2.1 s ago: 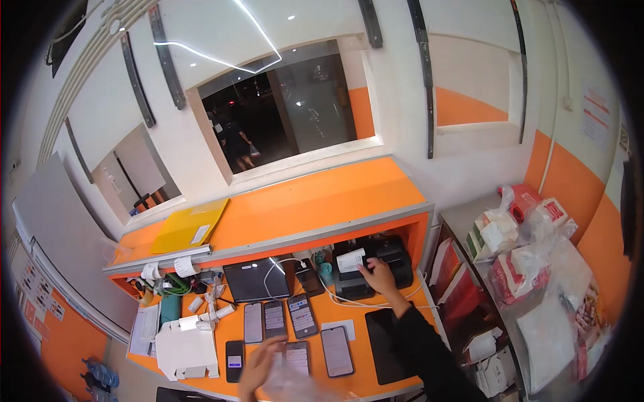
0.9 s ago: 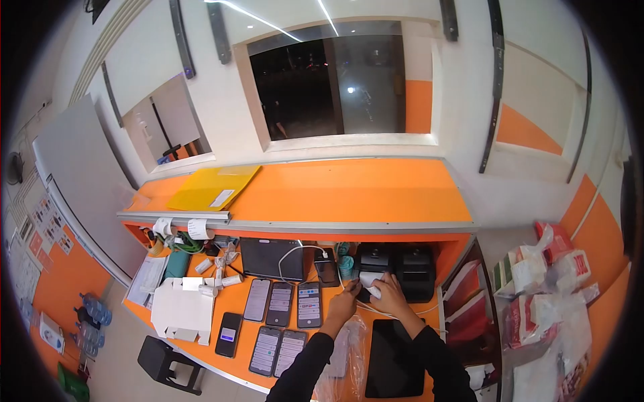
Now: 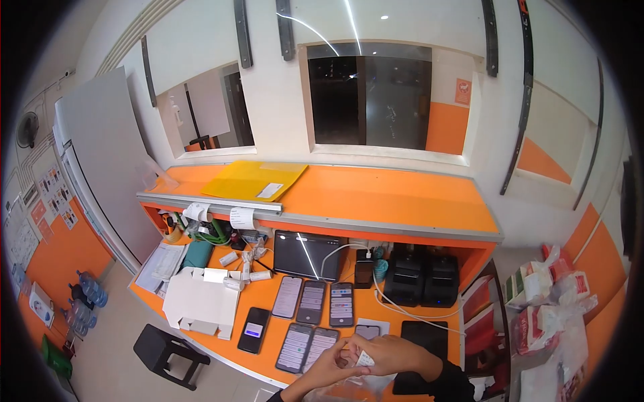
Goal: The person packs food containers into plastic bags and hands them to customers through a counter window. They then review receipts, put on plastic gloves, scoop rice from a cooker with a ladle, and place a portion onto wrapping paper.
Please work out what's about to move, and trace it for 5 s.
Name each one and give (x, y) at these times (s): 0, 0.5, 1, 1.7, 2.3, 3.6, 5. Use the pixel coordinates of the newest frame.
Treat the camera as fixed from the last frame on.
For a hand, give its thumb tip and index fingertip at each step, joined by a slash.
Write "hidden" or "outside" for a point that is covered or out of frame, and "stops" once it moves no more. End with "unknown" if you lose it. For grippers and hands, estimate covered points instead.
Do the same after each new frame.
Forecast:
long white printed receipt: (363, 359) (251, 354) (223, 343) (221, 337) (217, 354) (214, 356) (260, 235)
clear plastic bag: (352, 390) (252, 384) (216, 368) (209, 358) (200, 366) (220, 368) (231, 283)
left hand: (364, 368)/(363, 349) (248, 350)/(255, 338) (219, 328)/(217, 316) (215, 319)/(212, 312) (209, 345)/(218, 330) (220, 341)/(224, 346) (242, 220)/(244, 209)
right hand: (357, 372)/(356, 351) (246, 346)/(247, 317) (226, 338)/(230, 327) (259, 327)/(267, 326) (216, 347)/(224, 344) (215, 345)/(222, 343) (267, 227)/(277, 212)

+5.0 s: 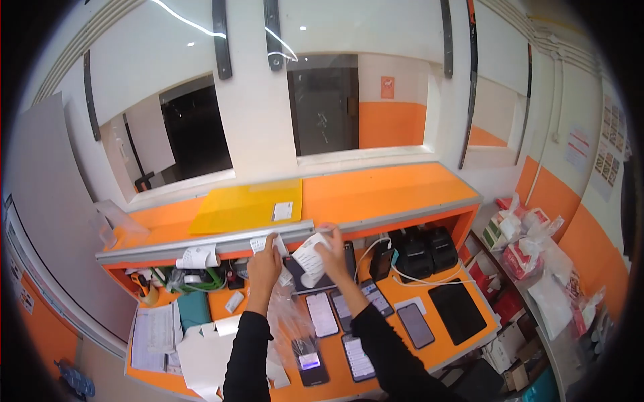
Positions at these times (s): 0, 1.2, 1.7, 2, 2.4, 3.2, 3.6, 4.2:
clear plastic bag: (290, 322) (244, 274) (397, 384) outside hidden hidden hidden hidden
left hand: (275, 249)/(273, 236) (229, 253)/(220, 240) unknown
right hand: (316, 246)/(323, 227) (281, 254)/(286, 244) unknown

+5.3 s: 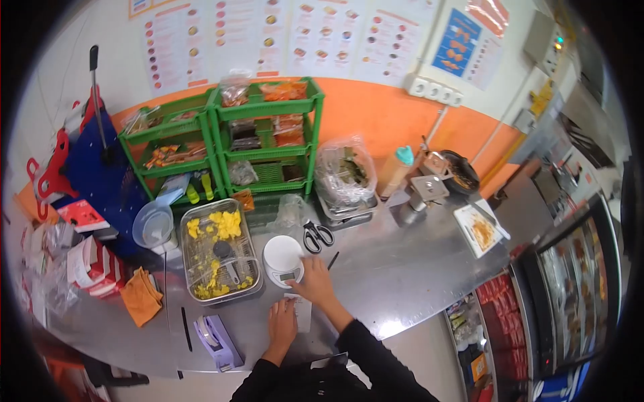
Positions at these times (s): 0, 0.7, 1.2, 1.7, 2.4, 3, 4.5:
short white order receipt: (301, 313) (294, 305) (292, 302) (292, 302) hidden hidden hidden
left hand: (295, 312)/(293, 302) (297, 308)/(279, 295) (331, 321)/(316, 308) (467, 354)/(482, 345) unknown
right hand: (290, 282)/(307, 260) (281, 234)/(299, 212) (315, 262)/(321, 266) (478, 349)/(481, 336) unknown

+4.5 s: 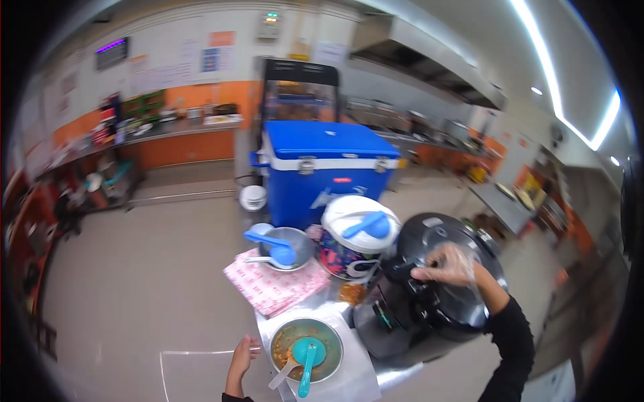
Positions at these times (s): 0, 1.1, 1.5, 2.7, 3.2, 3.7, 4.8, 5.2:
black rice cooker lid: (448, 266) (518, 195) (517, 202) stops
steel bowl with teal scoop: (306, 350) (306, 350) (306, 353) (376, 389) hidden hidden hidden hidden
blue plastic rice ladle: (370, 225) (370, 225) (370, 225) (370, 225) (370, 225) (370, 225) (413, 229) (433, 280)
left hand: (242, 337)/(252, 340) (327, 380)/(305, 382) (316, 376)/(304, 375) (371, 401)/outside unknown
right hand: (417, 280)/(435, 275) (548, 170)/(535, 164) (550, 195)/(538, 189) (503, 347)/(494, 355) unknown

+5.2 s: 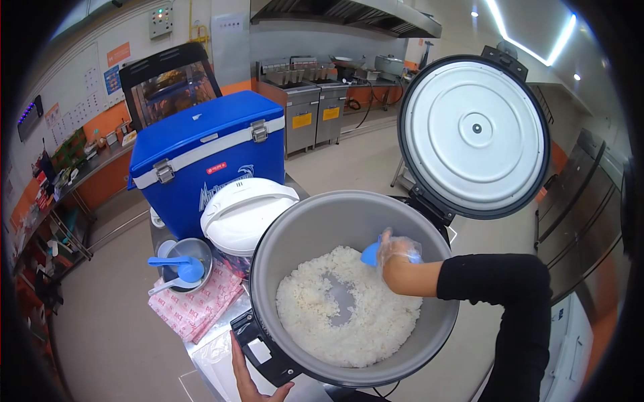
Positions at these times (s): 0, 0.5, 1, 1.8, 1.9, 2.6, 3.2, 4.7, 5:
blue plastic rice ladle: (374, 254) (381, 276) (345, 284) (338, 311) (334, 315) (336, 342) (341, 280) (251, 388) (252, 386)
white wrapping paper sheet: (223, 370) (223, 370) (223, 370) (223, 370) (223, 370) (223, 370) (223, 370) (239, 401) (241, 396)
left hand: (294, 380)/(232, 341) (296, 383)/(245, 349) (296, 385)/(249, 351) (289, 386)/(236, 346) (289, 385)/(235, 346) (288, 383)/(239, 347) outside/(226, 385) outside outside
right hand: (400, 270)/(388, 236) (416, 297)/(401, 267) (378, 294)/(364, 262) (361, 326)/(353, 303) (358, 331)/(351, 307) (375, 353)/(372, 335) (377, 326)/(368, 330) (258, 401)/(258, 382) (260, 395)/(258, 378)

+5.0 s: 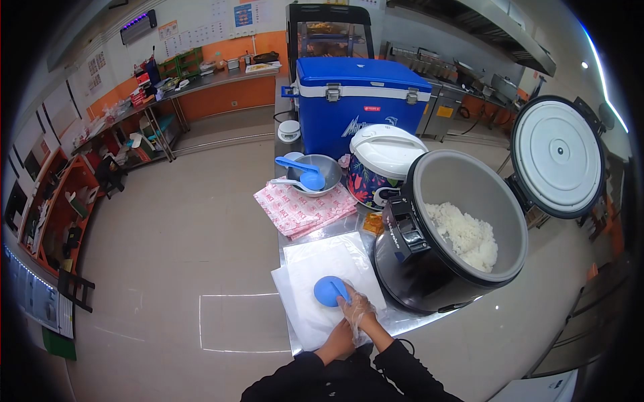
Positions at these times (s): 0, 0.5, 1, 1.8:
blue plastic rice ladle: (330, 291) (331, 293) (335, 239) (340, 228)
white wrapping paper sheet: (318, 296) (323, 296) (327, 291) (334, 292)
left hand: (359, 340)/(362, 324) (362, 335)/(367, 316) (354, 336)/(364, 319) (335, 332)/(331, 332)
right hand: (339, 299)/(344, 283) (334, 309)/(351, 295) (340, 250)/(349, 233) (355, 330)/(353, 323)

